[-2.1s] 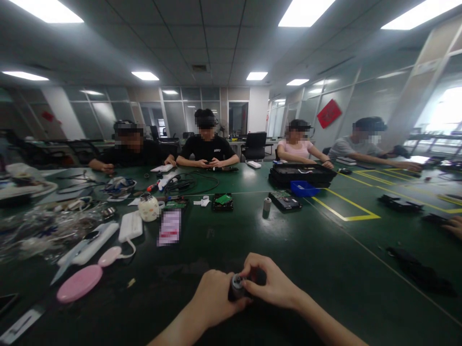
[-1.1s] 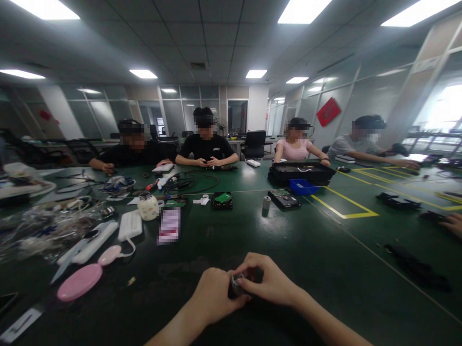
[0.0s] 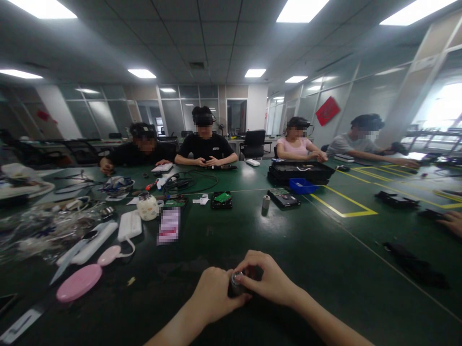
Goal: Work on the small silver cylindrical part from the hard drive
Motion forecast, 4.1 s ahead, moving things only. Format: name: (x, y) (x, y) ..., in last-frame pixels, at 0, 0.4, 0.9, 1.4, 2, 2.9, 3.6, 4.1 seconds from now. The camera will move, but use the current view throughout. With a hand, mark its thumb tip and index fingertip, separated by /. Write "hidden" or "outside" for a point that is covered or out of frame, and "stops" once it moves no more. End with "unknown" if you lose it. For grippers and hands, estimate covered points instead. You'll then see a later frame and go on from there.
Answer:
right hand: (237, 277)/(234, 275) (247, 274)/(243, 271) (245, 269)/(242, 269) (238, 277)/(235, 276) (236, 276)/(234, 279) (237, 278)/(237, 281) (238, 281)/(235, 283) (244, 278)/(244, 294)

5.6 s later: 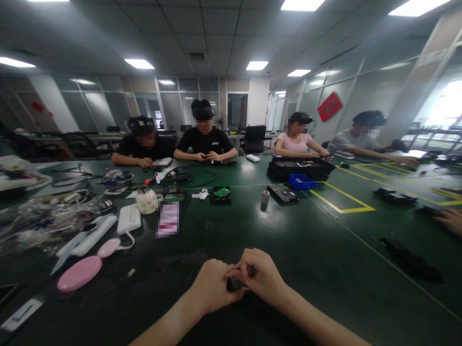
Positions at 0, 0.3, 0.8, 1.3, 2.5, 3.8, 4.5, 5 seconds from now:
right hand: (232, 271)/(248, 279) (232, 270)/(247, 277) (229, 274)/(244, 280) (239, 274)/(251, 283) (245, 265)/(239, 254) (237, 272)/(231, 270) (229, 273)/(229, 267) (227, 274)/(230, 273)

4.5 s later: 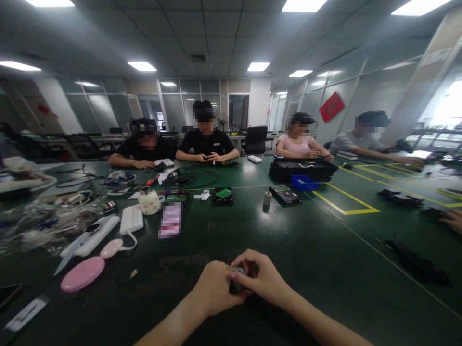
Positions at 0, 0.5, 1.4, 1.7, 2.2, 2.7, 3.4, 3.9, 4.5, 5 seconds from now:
right hand: (232, 275)/(232, 269) (230, 276)/(233, 275) (242, 278)/(243, 275) (242, 279)/(235, 272) (241, 274)/(234, 273) (241, 273)/(236, 274) (240, 275)/(239, 276) (242, 276)/(239, 276) (245, 280)/(241, 272) (245, 279)/(242, 273)

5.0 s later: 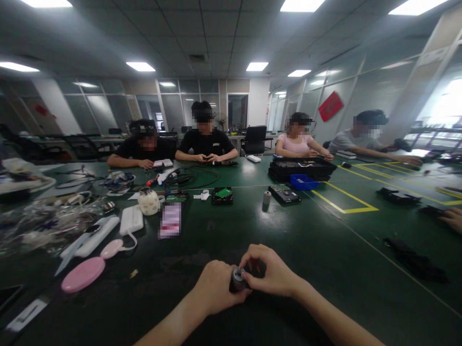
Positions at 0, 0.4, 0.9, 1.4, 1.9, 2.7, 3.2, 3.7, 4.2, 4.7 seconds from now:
right hand: (245, 278)/(241, 272) (245, 271)/(243, 268) (244, 277)/(240, 273) (244, 275)/(241, 269) (249, 268)/(247, 265) (245, 254)/(242, 254) (240, 270)/(239, 271) (239, 273)/(241, 273) (238, 273)/(244, 277) (244, 274)/(234, 266)

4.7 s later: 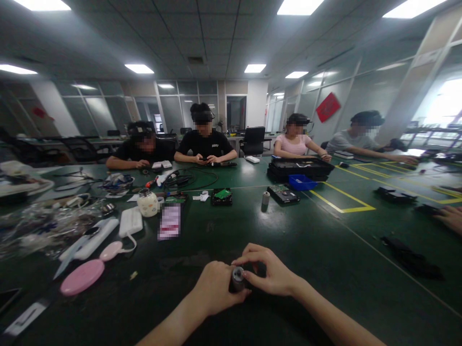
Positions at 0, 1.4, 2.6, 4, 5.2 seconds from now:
right hand: (243, 274)/(233, 266) (243, 278)/(241, 271) (257, 259)/(249, 252) (240, 271)/(242, 272) (247, 279)/(244, 288)

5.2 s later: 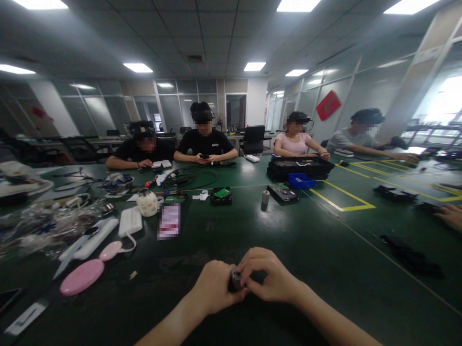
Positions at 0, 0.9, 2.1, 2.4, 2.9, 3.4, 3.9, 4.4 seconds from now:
right hand: (246, 278)/(243, 288) (245, 274)/(237, 262) (245, 275)/(237, 263) (244, 275)/(237, 264) (242, 273)/(236, 261) (238, 273)/(236, 261) (245, 272)/(236, 261) (245, 275)/(237, 265)

